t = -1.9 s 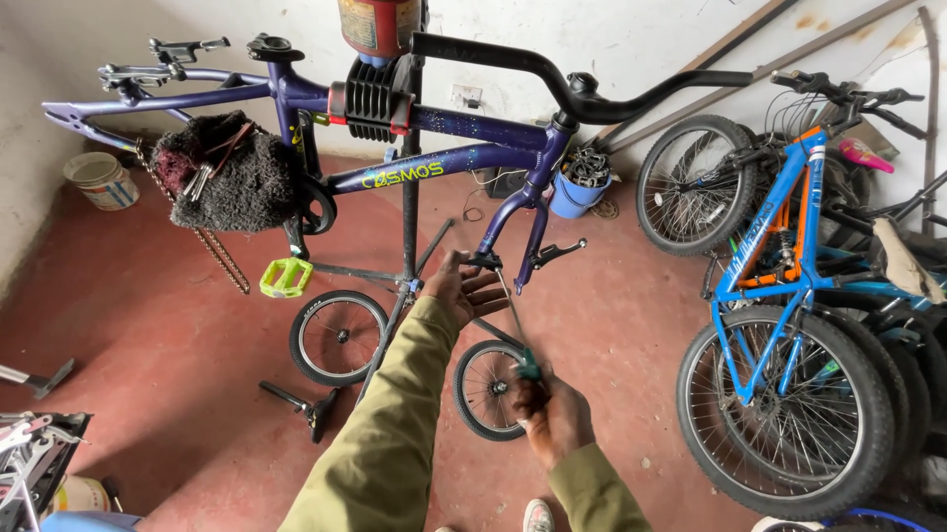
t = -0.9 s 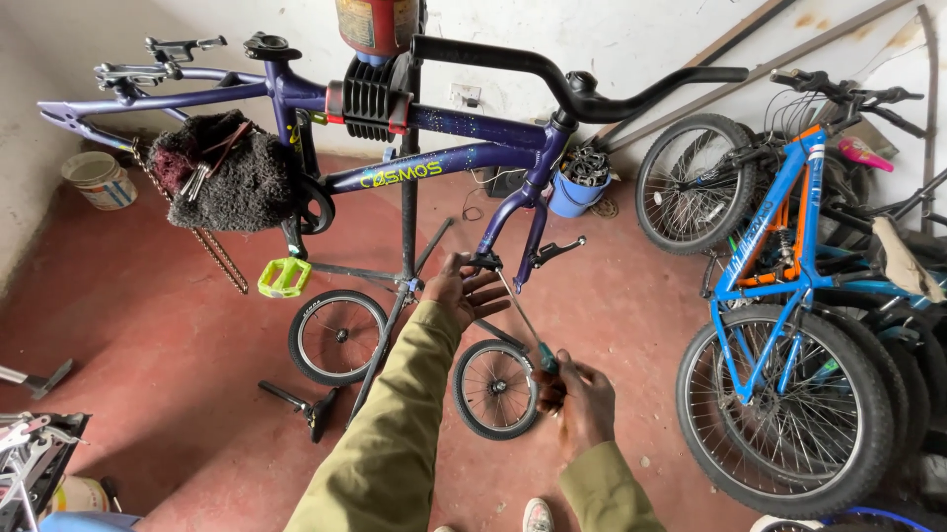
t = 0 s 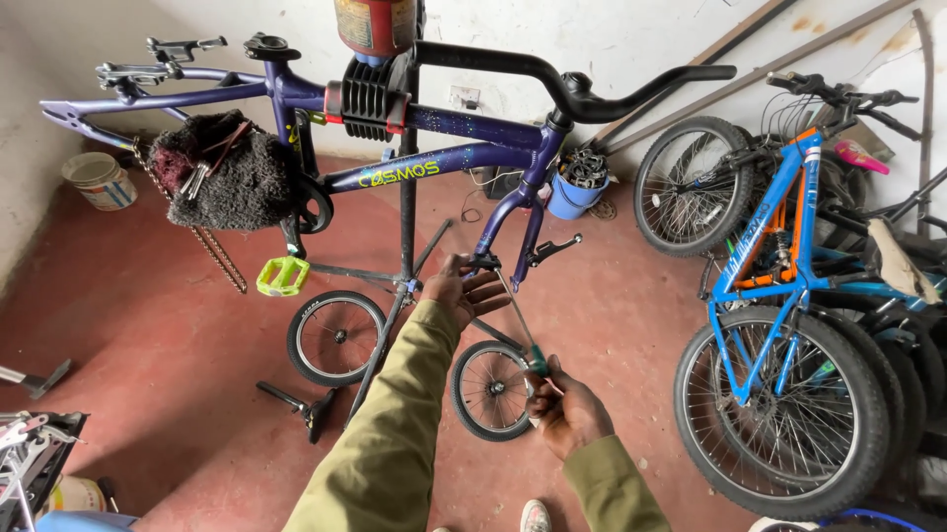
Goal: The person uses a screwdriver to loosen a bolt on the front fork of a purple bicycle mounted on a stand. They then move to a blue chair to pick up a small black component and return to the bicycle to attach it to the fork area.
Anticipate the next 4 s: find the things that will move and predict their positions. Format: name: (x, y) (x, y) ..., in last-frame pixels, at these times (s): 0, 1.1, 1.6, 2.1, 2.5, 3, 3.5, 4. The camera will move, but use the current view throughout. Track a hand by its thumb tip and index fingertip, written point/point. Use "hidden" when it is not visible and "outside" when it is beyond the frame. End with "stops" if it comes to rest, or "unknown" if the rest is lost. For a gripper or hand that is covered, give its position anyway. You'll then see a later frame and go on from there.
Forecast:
left hand: (468, 255)/(488, 267) (468, 257)/(484, 262) (463, 255)/(478, 256) (460, 255)/(478, 257) (462, 254)/(479, 253) stops
right hand: (551, 357)/(535, 360) (560, 347)/(550, 367) (565, 347)/(525, 384) (558, 342)/(551, 363) (555, 352)/(542, 399) (564, 354)/(553, 362) (530, 374)/(550, 357) (546, 359)/(527, 398)

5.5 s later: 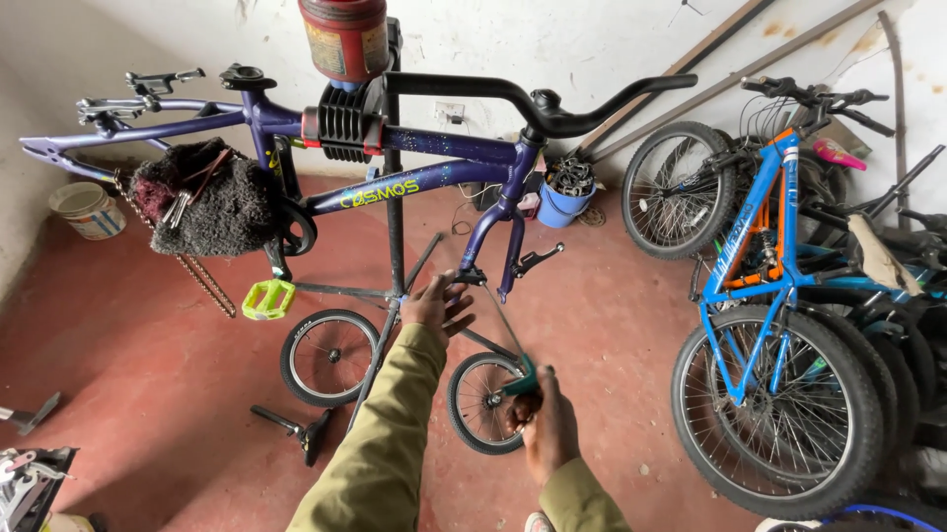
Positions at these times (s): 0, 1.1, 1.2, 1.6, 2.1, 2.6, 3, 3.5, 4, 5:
teal T-handle screwdriver: (516, 349) (579, 276) (575, 270) (561, 249) (548, 247) (553, 249) (549, 245) (547, 245) (562, 256) (598, 269)
black brake arm: (537, 259) (544, 259) (541, 258) (535, 257) (525, 262) (531, 259) (532, 256) (532, 256) (539, 260) (555, 237)
black brake arm: (466, 276) (482, 249) (492, 246) (495, 245) (491, 244) (492, 245) (493, 241) (496, 242) (486, 258) (505, 256)
left hand: (449, 271)/(456, 274) (469, 248)/(463, 236) (478, 247)/(484, 257) (484, 247)/(482, 246) (479, 246)/(483, 249) (477, 247)/(479, 238) (491, 251)/(487, 243) (494, 254)/(492, 244) (494, 267)/(465, 247) (430, 275)/(419, 277)
right hand: (546, 367)/(511, 386) (566, 259)/(566, 258) (556, 255)/(553, 253) (532, 253)/(539, 246) (525, 254)/(525, 245) (533, 250)/(534, 243) (527, 249)/(529, 241) (533, 249)/(530, 241) (542, 263)/(544, 253) (595, 281)/(607, 258)

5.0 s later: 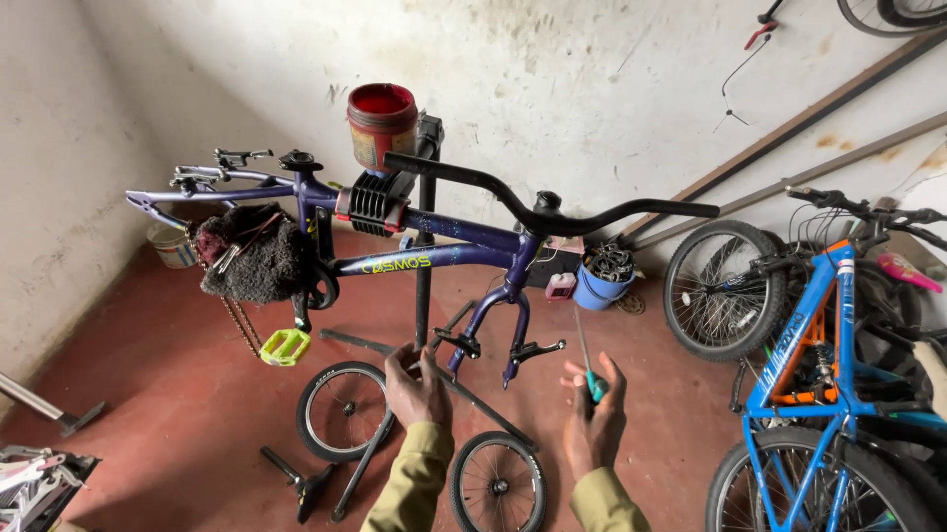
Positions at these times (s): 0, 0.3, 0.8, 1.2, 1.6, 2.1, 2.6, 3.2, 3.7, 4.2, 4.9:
teal T-handle screwdriver: (589, 366) (670, 333) (645, 365) (628, 406) (563, 441) (391, 499) outside outside outside outside outside
black handlebar with purple fork: (539, 229) (539, 228) (550, 230) (558, 225) (541, 230) (541, 230) (541, 230) hidden hidden hidden hidden
left hand: (423, 349)/(415, 348) (380, 192)/(375, 187) (497, 233)/(481, 221) (611, 284)/(597, 270) (441, 398)/(454, 405) outside outside outside outside outside outside
right hand: (584, 379)/(601, 356) (657, 338)/(672, 319) (644, 378)/(645, 358) (630, 421)/(626, 399) (570, 461)/(562, 437) (392, 517)/(382, 492) outside outside outside outside outside

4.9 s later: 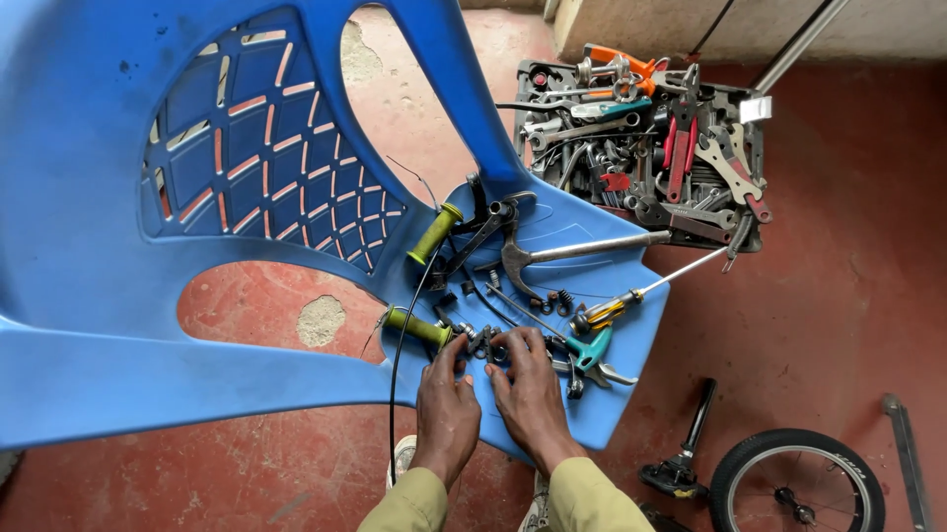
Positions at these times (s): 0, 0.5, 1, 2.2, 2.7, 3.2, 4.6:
black brake pad with silver bolt: (473, 343) (476, 361) (490, 360) (460, 377) (426, 386) (432, 371) (421, 384)
lime green handlebar grip: (417, 328) (417, 328) (417, 328) (417, 328) (417, 328) (417, 328) (438, 329)
left hand: (466, 376)/(464, 335) (477, 369)/(465, 344) (483, 355)/(485, 338) (455, 374)/(455, 345) (436, 383)/(434, 358) (431, 372)/(433, 347) (441, 379)/(431, 350)
right hand: (490, 365)/(493, 347) (493, 365)/(479, 350) (500, 367)/(496, 356) (470, 382)/(470, 367) (471, 356)/(427, 322) (479, 360)/(476, 354) (461, 361)/(454, 360)

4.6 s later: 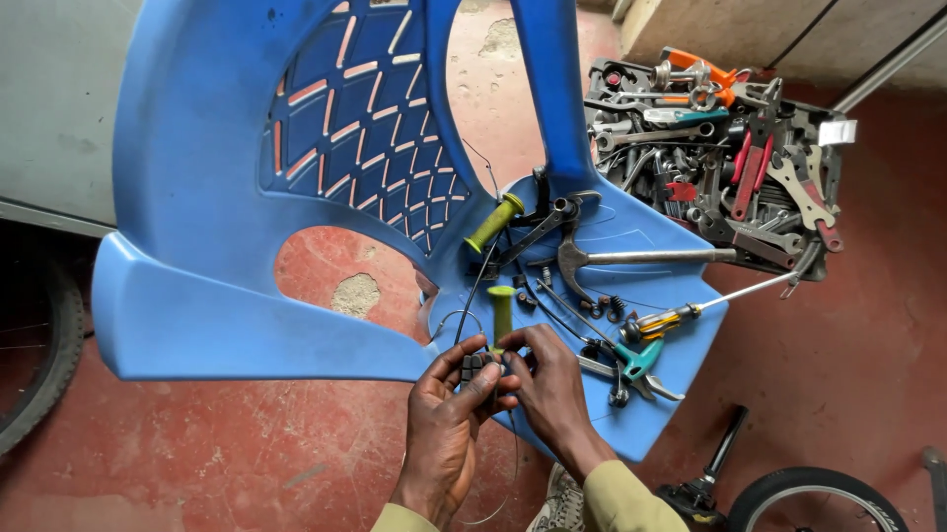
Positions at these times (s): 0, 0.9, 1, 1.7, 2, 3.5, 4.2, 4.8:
black brake pad with silver bolt: (473, 369) (482, 362) (486, 361) (488, 339) (509, 328) (556, 356) (559, 351) (550, 351)
black brake pad with silver bolt: (611, 307) hidden hidden (560, 293) (577, 313) (601, 336) (606, 332) (582, 334)
lime green handlebar grip: (502, 316) (534, 320) stops
left hand: (496, 368)/(484, 338) (445, 334)/(489, 322) (445, 334)/(492, 319) (452, 310)/(492, 296) (480, 291)/(520, 285) (506, 319)/(567, 302) (500, 316)/(565, 300) (502, 318)/(550, 291)
right hand: (509, 352)/(502, 350) (543, 297)/(551, 293) (545, 304)/(551, 291) (544, 303)/(555, 278) (580, 325)/(585, 286) (607, 365)/(624, 306) (622, 371)/(648, 319) (565, 390)/(586, 355)

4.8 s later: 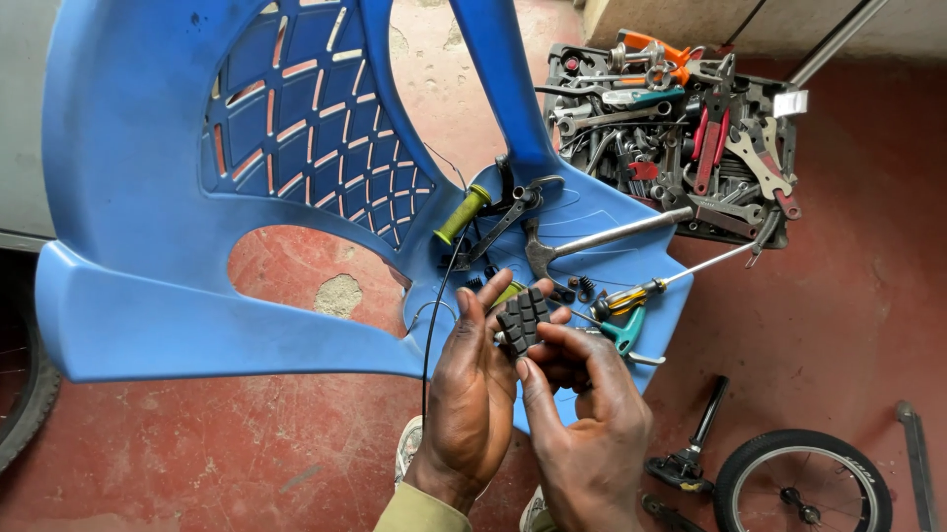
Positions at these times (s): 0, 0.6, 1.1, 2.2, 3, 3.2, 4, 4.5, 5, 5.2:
black brake pad with silver bolt: (511, 328) (500, 324) (524, 343) (482, 367) (591, 423) (713, 500) hidden hidden hidden hidden
black brake pad with silver bolt: (539, 309) (549, 309) (572, 325) (558, 384) hidden hidden (557, 389) stops
left hand: (458, 299)/(509, 271) (526, 320)/(518, 271) (553, 342)/(544, 283) (495, 366)/(489, 327) (582, 378)/(611, 366) (705, 433)/(750, 416) unknown
right hand: (524, 363)/(542, 328) (514, 362)/(539, 345) (564, 353)/(580, 344) (565, 399)/(568, 383) (628, 419)/(609, 399) (766, 497)/(746, 489) unknown

